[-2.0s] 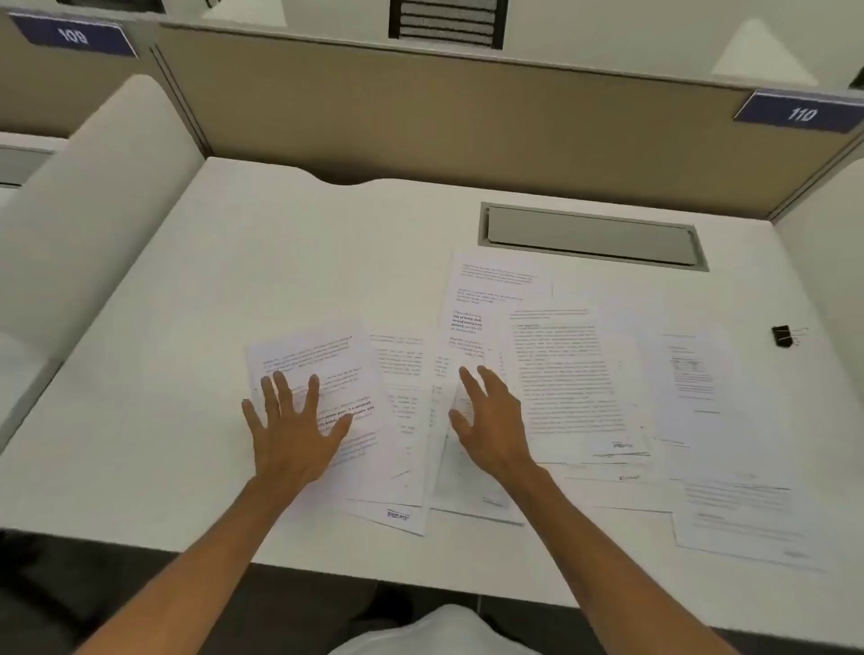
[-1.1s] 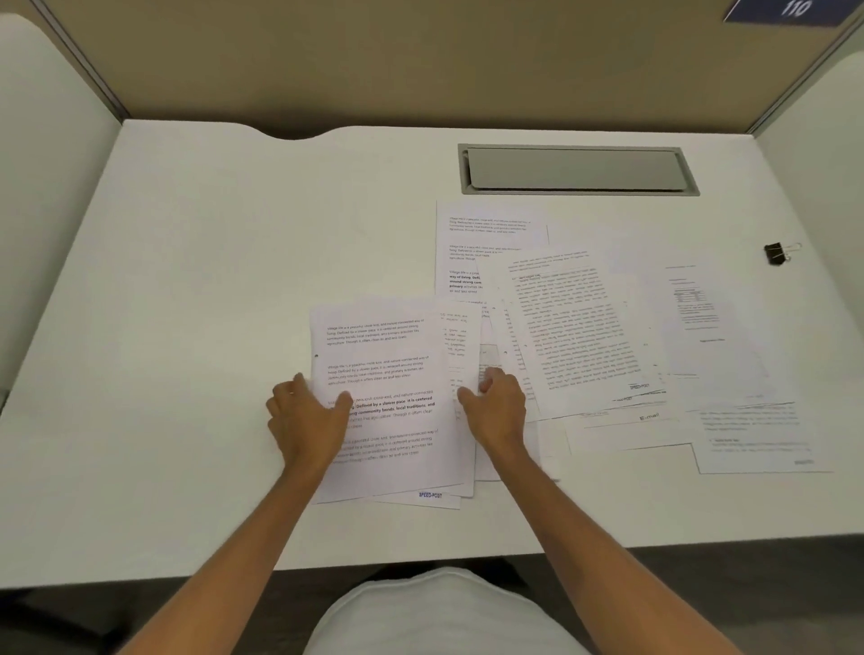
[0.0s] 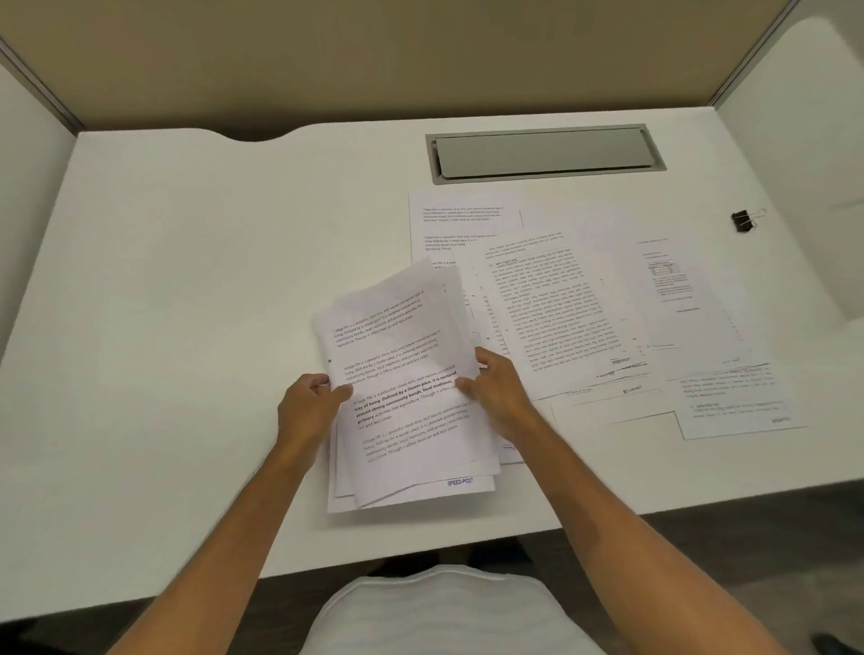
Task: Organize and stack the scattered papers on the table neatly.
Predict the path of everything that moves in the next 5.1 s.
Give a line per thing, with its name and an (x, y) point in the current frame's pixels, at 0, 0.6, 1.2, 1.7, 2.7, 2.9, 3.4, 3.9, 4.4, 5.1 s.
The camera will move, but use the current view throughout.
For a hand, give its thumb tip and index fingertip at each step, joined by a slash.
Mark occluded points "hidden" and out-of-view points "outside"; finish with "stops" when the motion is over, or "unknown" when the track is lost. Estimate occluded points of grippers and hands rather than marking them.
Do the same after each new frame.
stack of printed white papers: (404, 386) (493, 365) (553, 320) (556, 329) (596, 342) (607, 331) (621, 263) (612, 230) (615, 272) (605, 278)
left hand: (349, 385)/(330, 379) (434, 372)/(435, 360) (510, 325)/(499, 315) (522, 334)/(516, 313) (562, 346)/(545, 331) (565, 336)/(542, 330) (554, 267)/(550, 249) (555, 270)/(550, 252) (570, 278)/(565, 281) (558, 286)/(549, 276)
right hand: (457, 384)/(458, 358) (551, 353)/(548, 342) (602, 304)/(606, 298) (593, 307)/(610, 298) (636, 328)/(634, 317) (655, 322)/(647, 302) (679, 257)/(672, 241) (654, 268)/(645, 249) (663, 281)/(658, 276) (652, 282)/(650, 277)

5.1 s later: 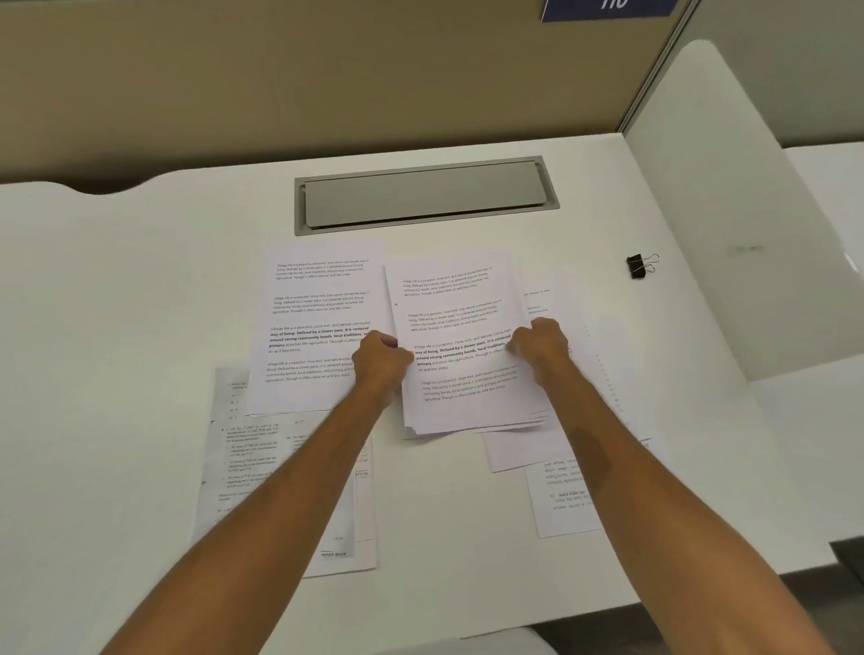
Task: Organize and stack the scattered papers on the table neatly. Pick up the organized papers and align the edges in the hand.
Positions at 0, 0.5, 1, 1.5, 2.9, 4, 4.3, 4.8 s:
stack of printed white papers: (463, 343) (458, 321) (357, 313) (315, 325) (282, 426) (286, 441) (261, 373) (239, 352)
left hand: (407, 355)/(397, 345) (390, 343)/(391, 332) (285, 339)/(264, 306) (256, 330)/(252, 317) (218, 428)/(216, 429) (216, 441)/(211, 432) (183, 405)/(188, 373) (154, 367)/(133, 346)
right hand: (515, 347)/(522, 337) (509, 348)/(509, 320) (415, 333)/(413, 307) (370, 327)/(378, 317) (344, 418)/(351, 417) (331, 428)/(331, 400) (328, 391)/(327, 357) (306, 352)/(324, 314)

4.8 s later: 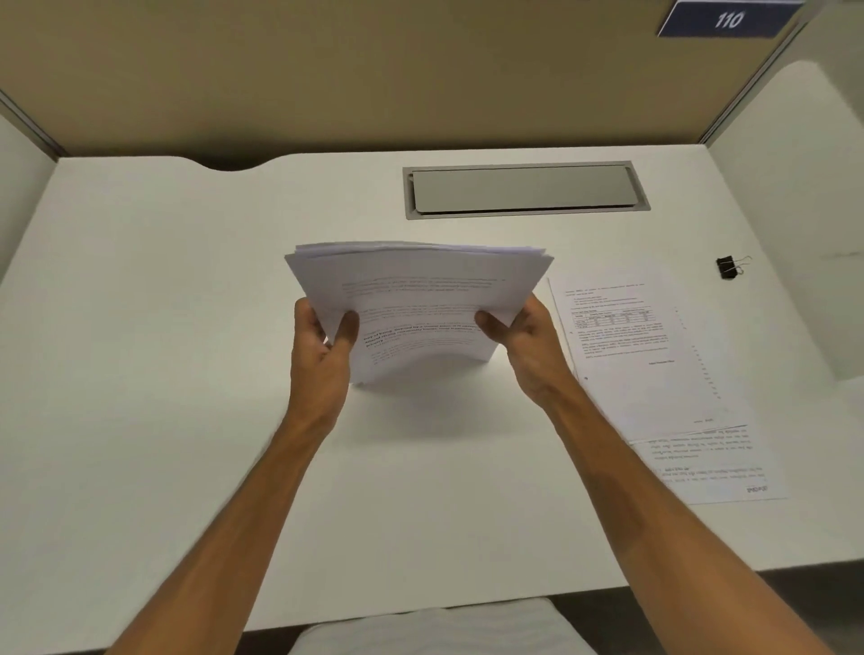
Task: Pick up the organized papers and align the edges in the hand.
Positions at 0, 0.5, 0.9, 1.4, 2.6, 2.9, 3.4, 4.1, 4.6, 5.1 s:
stack of printed white papers: (420, 308) (417, 301) (418, 302) (418, 295) (654, 360) (661, 360) (663, 359) (708, 387) (696, 403) (698, 409)
left hand: (352, 314)/(340, 294) (347, 318)/(350, 311) (331, 327)/(340, 326) (337, 332)/(347, 331) (591, 360)/(590, 353) (607, 353)/(602, 351) (613, 351)/(612, 350) (641, 391)/(634, 382) (645, 397)/(628, 385) (630, 402)/(637, 394)
right hand: (476, 313)/(484, 282) (467, 312)/(478, 281) (497, 307)/(496, 292) (500, 320)/(491, 301) (720, 348)/(710, 343) (723, 346)/(714, 339) (711, 342)/(716, 337) (762, 386)/(758, 376) (746, 396)/(759, 395) (741, 399)/(781, 401)

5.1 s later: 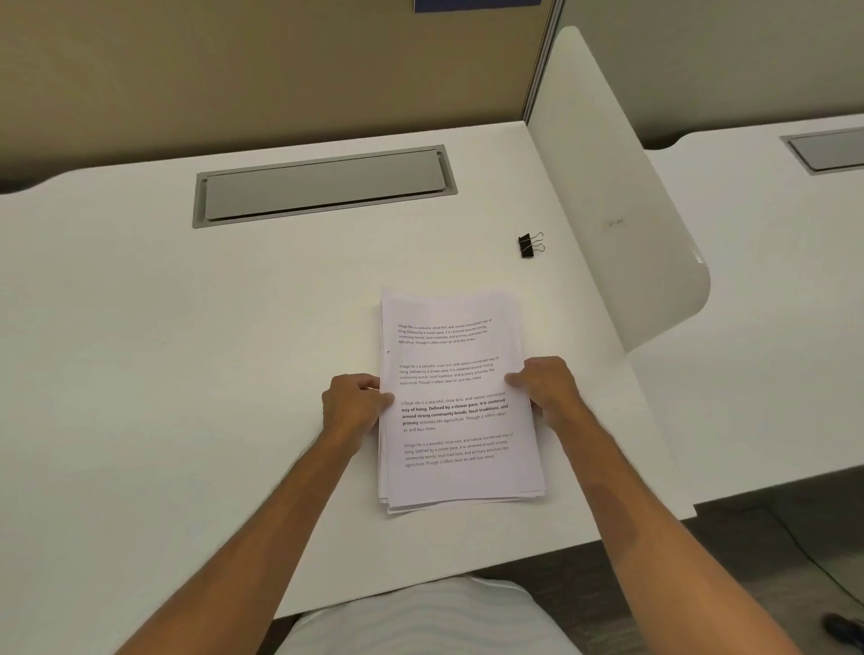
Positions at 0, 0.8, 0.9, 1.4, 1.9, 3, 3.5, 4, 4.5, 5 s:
stack of printed white papers: (456, 398) (371, 297) (366, 300) (361, 297) (353, 313) (346, 315) (344, 314) (364, 293) (339, 285) (333, 299)
left hand: (389, 399)/(390, 390) (283, 346)/(286, 335) (282, 351)/(284, 344) (281, 331)/(282, 325) (257, 317)/(260, 300) (221, 258)/(240, 275) (224, 254)/(232, 275) (295, 257)/(240, 180) (249, 235)/(256, 231) (182, 273)/(181, 249)
right hand: (511, 382)/(531, 381) (462, 305)/(454, 294) (456, 310)/(449, 297) (444, 305)/(438, 296) (429, 300)/(461, 243) (425, 211)/(417, 243) (405, 278)/(416, 251) (421, 230)/(406, 226) (416, 244)/(448, 175) (464, 284)/(469, 241)

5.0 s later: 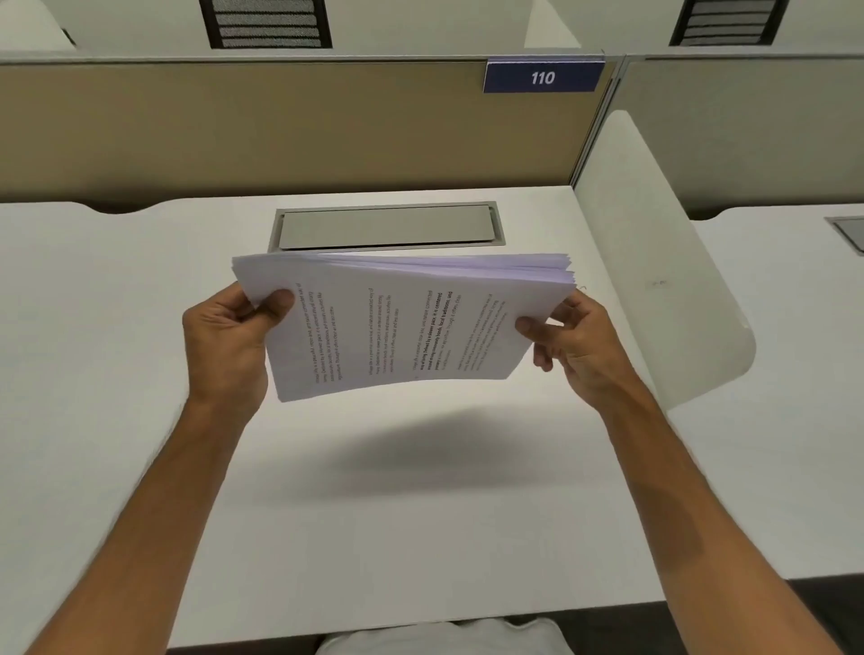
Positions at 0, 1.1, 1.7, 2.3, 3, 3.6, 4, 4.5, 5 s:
stack of printed white papers: (402, 324) (396, 362) (394, 369) (398, 372) (386, 347) (390, 356) stops
left hand: (284, 288)/(289, 268) (294, 357)/(291, 344) (293, 345)/(292, 358) (265, 348)/(288, 349) (272, 352)/(268, 339) (285, 372)/(286, 358) (293, 369)/(283, 359) (272, 346)/(284, 358) (279, 340)/(283, 354)
right hand: (519, 322)/(524, 285) (504, 340)/(497, 327) (491, 336)/(495, 336) (491, 314)/(489, 342) (492, 330)/(487, 324) (493, 344)/(481, 327) (488, 345)/(478, 330) (497, 310)/(480, 331) (480, 314)/(478, 336)

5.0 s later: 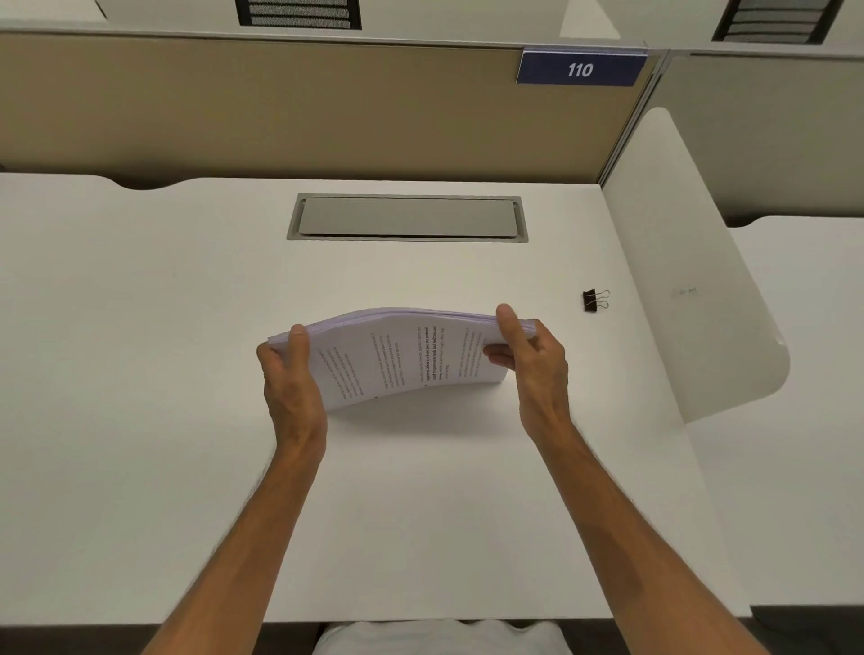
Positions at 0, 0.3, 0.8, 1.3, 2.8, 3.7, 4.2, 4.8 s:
stack of printed white papers: (405, 352) (405, 353) (386, 316) (398, 314) (390, 331) (411, 396) (437, 423) (466, 418)
left hand: (298, 328)/(300, 342) (313, 368)/(306, 347) (330, 254)/(332, 245) (338, 294)/(267, 241) (343, 354)/(323, 341) (340, 387)/(349, 376) (362, 331)/(362, 331) (414, 322)/(409, 317)
right hand: (502, 314)/(498, 335) (505, 344)/(500, 327) (455, 328)/(463, 265) (475, 310)/(473, 307) (464, 349)/(451, 334) (476, 385)/(462, 368) (496, 415)/(481, 400) (562, 373)/(559, 375)

